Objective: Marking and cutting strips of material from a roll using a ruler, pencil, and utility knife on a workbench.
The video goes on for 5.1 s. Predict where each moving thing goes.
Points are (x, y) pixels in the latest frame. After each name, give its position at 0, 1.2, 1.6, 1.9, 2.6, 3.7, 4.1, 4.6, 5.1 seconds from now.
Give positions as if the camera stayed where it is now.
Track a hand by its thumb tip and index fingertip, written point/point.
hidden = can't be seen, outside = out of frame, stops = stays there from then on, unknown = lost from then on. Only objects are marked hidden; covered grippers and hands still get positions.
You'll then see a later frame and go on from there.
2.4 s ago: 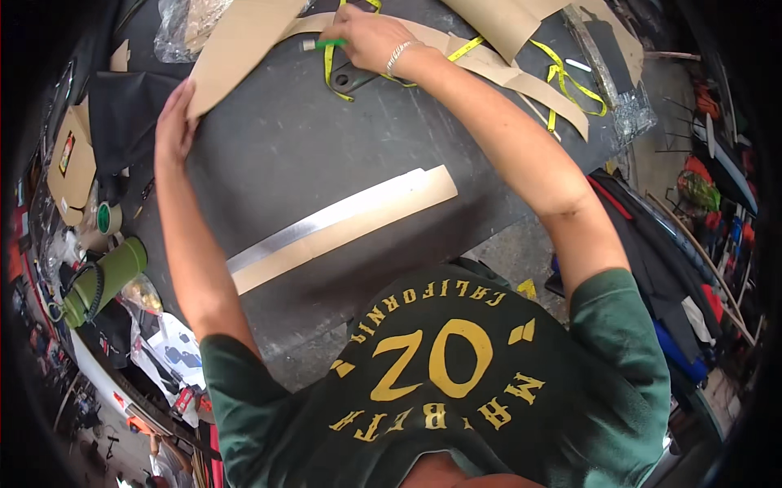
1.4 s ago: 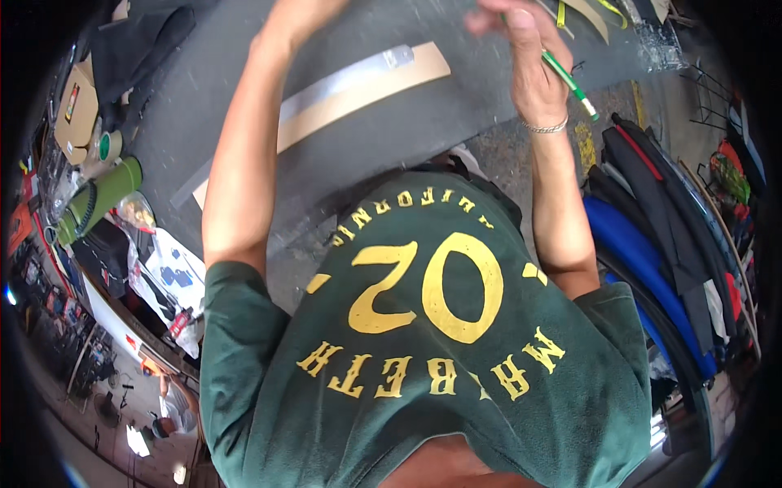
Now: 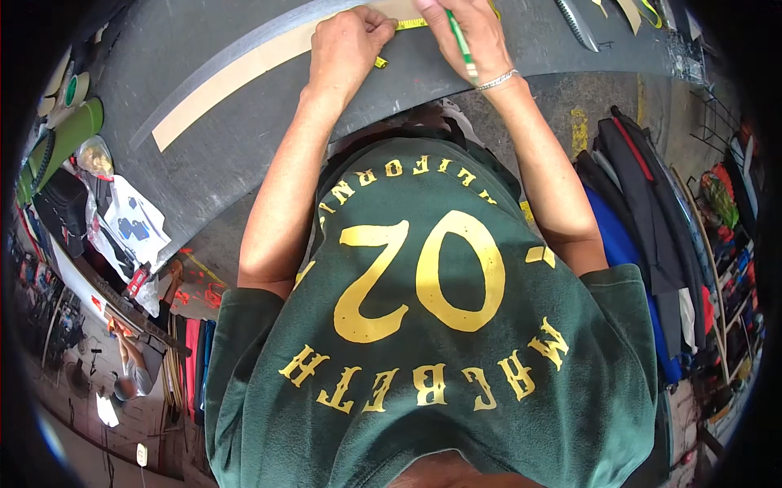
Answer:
green pencil: (461, 44) (464, 55) (471, 38) (476, 70) (486, 50) (495, 45) (492, 47) (499, 51) (500, 52)
yellow measuring tape: (411, 24) (406, 26) (416, 28) (394, 35) (419, 9) (356, 46) stops
long steel ruler: (254, 40) (254, 40) (254, 40) (257, 40) (248, 61) (256, 56) stops
left hand: (393, 26)/(385, 30) (395, 27)/(385, 29) (398, 32)/(387, 31) (363, 38)/(350, 26) (336, 50)/(312, 23) (283, 76)/(277, 76) (280, 76)/(274, 74) (278, 72)/(272, 68) (278, 70)/(270, 69)
right hand: (424, 13)/(428, 7) (421, 36)/(436, 37) (435, 8)/(432, 1) (433, 34)/(428, 23) (441, 17)/(433, 7) (450, 18)/(455, 10) (450, 18)/(457, 9) (456, 20)/(462, 12) (458, 20)/(464, 13)

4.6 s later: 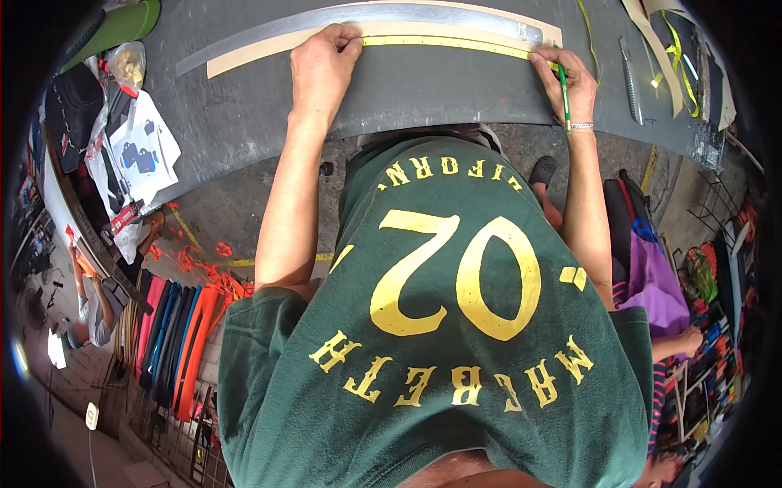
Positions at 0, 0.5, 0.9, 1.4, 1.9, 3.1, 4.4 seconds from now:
green pencil: (566, 96) (566, 97) (567, 97) (568, 96) (570, 97) (566, 106) (584, 89)
right hand: (539, 57)/(545, 51) (540, 57)/(547, 53) (540, 57)/(549, 55) (540, 57)/(547, 55) (542, 58)/(550, 57) (540, 66)/(547, 64) (555, 48)/(565, 50)

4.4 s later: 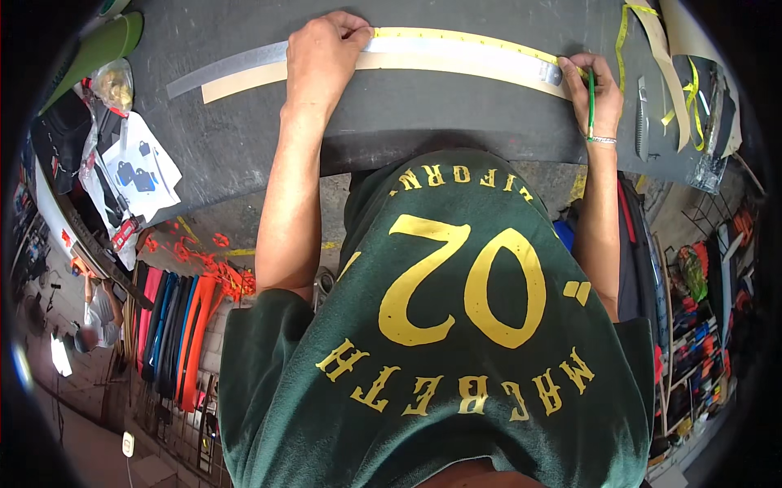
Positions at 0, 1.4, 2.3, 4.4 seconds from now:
green pencil: (591, 104) (579, 100) (590, 70) hidden
yellow measuring tape: (467, 38) (462, 41) (450, 39) (585, 37)
long steel ruler: (379, 45) (379, 45) (379, 45) (397, 52)
gray utility knife: (643, 120) (643, 120) (643, 120) (614, 92)
right hand: (565, 60)/(576, 61) (569, 61)/(581, 58) (551, 53)/(556, 54) (607, 104)/(621, 100)

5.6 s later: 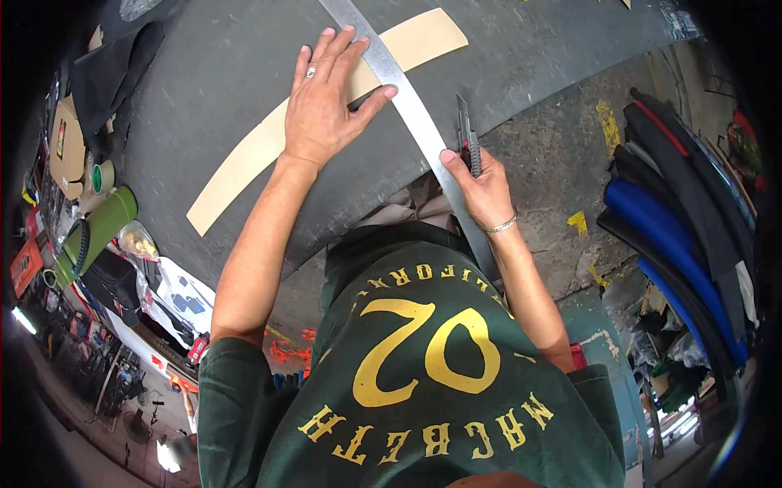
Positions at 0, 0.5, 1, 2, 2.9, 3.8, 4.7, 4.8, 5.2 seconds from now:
long steel ruler: (413, 112) (415, 114) (418, 115) (421, 117) (420, 113) (426, 109) (422, 99) (421, 101) (427, 104)
gray utility knife: (469, 138) (471, 141) (472, 142) (474, 143) (477, 147) (486, 136) (398, 58) (399, 60) (430, 95)
left hand: (396, 91)/(369, 39) (403, 96)/(372, 40) (406, 97)/(374, 39) (408, 101)/(374, 42) (406, 99)/(375, 41) (406, 90)/(392, 59) (400, 83)/(395, 54) stops
right hand: (446, 153)/(450, 164) (446, 156)/(454, 169) (449, 156)/(457, 170) (452, 156)/(456, 171) (453, 158)/(461, 174) (470, 148)/(491, 134) (437, 85)/(423, 39) (437, 88)/(424, 42) (458, 127)/(450, 78)

